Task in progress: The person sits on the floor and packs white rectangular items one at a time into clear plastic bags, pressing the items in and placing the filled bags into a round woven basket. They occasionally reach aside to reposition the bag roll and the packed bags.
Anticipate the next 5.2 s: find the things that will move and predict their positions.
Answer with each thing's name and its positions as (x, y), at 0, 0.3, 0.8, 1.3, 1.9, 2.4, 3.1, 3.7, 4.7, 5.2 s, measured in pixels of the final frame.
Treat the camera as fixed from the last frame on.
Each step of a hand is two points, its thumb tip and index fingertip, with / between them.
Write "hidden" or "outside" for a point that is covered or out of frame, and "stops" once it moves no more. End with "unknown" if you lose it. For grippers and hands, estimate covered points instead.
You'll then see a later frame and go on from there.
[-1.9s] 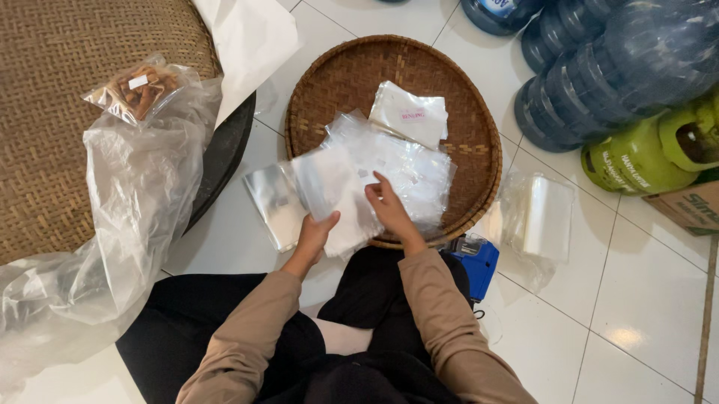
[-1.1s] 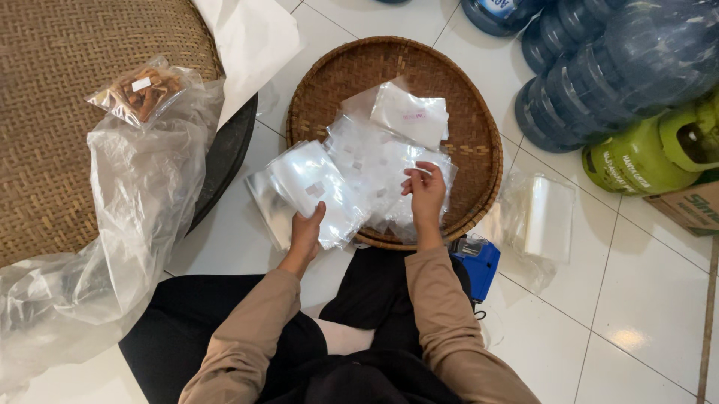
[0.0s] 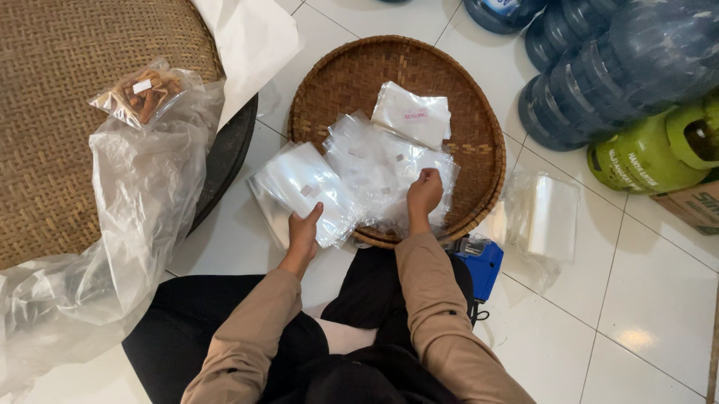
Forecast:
stack of clear plastic bags: (310, 193) (321, 191) (310, 196) (315, 196) (310, 191) (313, 190) (326, 182) (335, 187) (316, 175) (302, 193)
clear plastic bag: hidden hidden (401, 183) (423, 181) hidden hidden hidden hidden hidden hidden
clear plastic bag: hidden hidden hidden hidden (413, 186) (451, 143) hidden hidden hidden hidden
left hand: (321, 204)/(315, 197) (325, 204)/(322, 196) (321, 205)/(315, 196) (325, 206)/(320, 197) (324, 206)/(317, 195) (327, 207)/(321, 196) (323, 195)/(312, 186) (318, 199)/(301, 183) (310, 193)/(309, 189) (298, 197)/(299, 186)
right hand: (424, 171)/(425, 169) (385, 178)/(380, 168) (379, 192)/(409, 173) (452, 163)/(450, 155) (391, 189)/(427, 171) (445, 172)/(441, 165) (339, 190)/(345, 176) (336, 195)/(337, 184) (338, 199)/(338, 184) (364, 184)/(401, 172)

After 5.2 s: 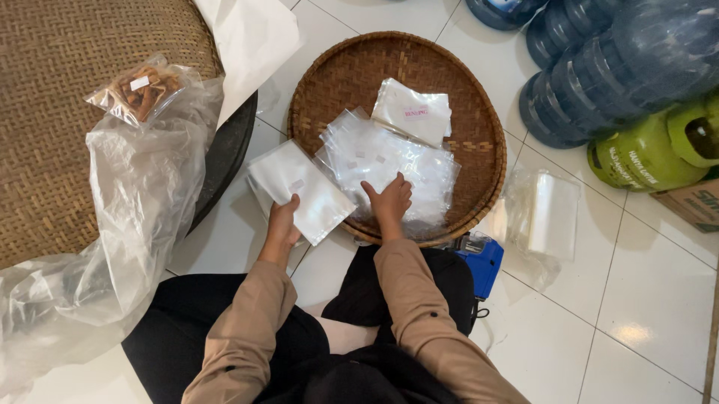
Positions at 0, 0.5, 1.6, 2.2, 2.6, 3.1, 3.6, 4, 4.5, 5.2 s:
stack of clear plastic bags: (301, 191) (309, 193) (314, 191) (319, 193) (322, 198) (318, 197) (311, 185) (322, 190) (319, 189) (316, 190)
clear plastic bag: (395, 177) (419, 188) hidden hidden hidden hidden hidden hidden hidden hidden
clear plastic bag: hidden hidden (416, 184) (413, 146) hidden hidden hidden hidden hidden hidden
left hand: (298, 195)/(298, 183) (308, 197)/(309, 185) (318, 202)/(310, 187) (323, 202)/(316, 188) (323, 205)/(315, 192) (321, 202)/(311, 190) (281, 192)/(306, 177) (318, 194)/(314, 182) stops
right hand: (364, 182)/(402, 170) (443, 176)/(440, 173) (410, 203)/(453, 184) (437, 180)/(433, 170) (366, 178)/(378, 172) (425, 168)/(430, 165) (358, 190)/(361, 181) (414, 273)/(320, 283) (546, 340)/outside (571, 332)/(545, 307)

